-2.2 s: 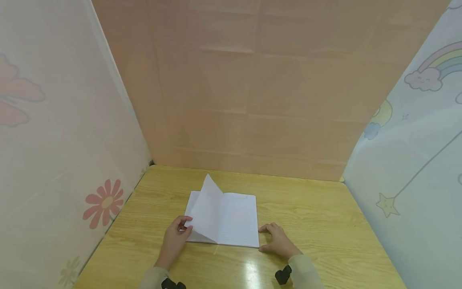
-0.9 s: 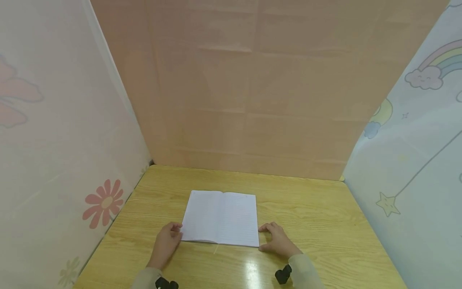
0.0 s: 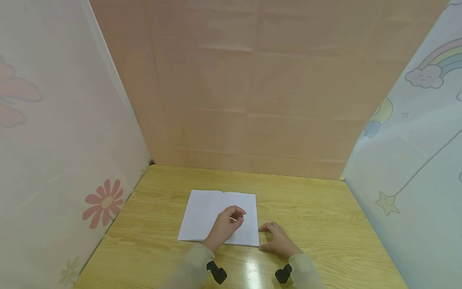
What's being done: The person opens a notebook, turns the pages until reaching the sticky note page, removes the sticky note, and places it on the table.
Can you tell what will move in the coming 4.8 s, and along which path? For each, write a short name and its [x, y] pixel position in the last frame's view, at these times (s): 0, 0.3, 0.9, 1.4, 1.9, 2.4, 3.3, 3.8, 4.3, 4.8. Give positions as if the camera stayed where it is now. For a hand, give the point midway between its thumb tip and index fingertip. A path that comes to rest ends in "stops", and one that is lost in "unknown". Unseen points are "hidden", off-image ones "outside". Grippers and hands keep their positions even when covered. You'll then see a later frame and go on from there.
left hand: [247, 220] [257, 233] [257, 245] [256, 246] [255, 244] [253, 239] [254, 233] [251, 234] [244, 226] [233, 220]

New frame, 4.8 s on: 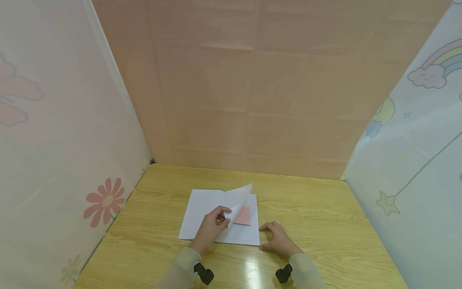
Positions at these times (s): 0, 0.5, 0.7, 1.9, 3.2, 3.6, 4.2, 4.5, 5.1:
left hand: [234, 219] [217, 217] [210, 216] [188, 232] [187, 236] stops
right hand: [263, 242] [262, 242] [262, 242] [262, 243] [263, 242] [262, 243] [262, 232] [255, 224] [249, 223]

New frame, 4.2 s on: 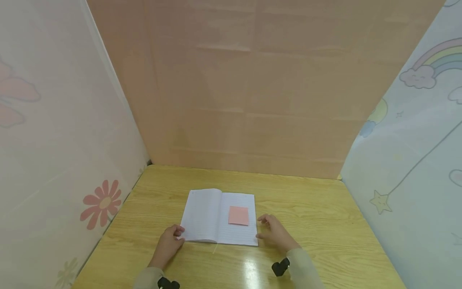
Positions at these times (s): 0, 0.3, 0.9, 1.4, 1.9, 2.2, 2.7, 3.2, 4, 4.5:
pink sticky note: [238, 215] [238, 215] [238, 215] [238, 214] [239, 213] [239, 213] [239, 211] [240, 210] [242, 207] [246, 207]
right hand: [260, 232] [253, 224] [247, 224] [248, 223] [249, 223] [249, 223] [250, 221] [252, 218] [254, 215] [256, 214]

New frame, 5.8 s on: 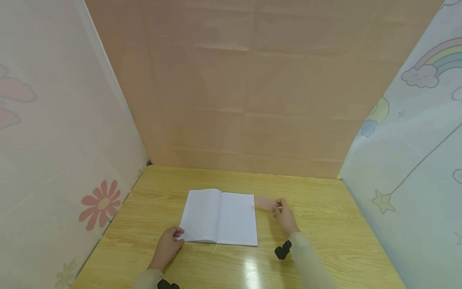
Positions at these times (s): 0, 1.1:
pink sticky note: [266, 203] [269, 212]
right hand: [278, 208] [282, 219]

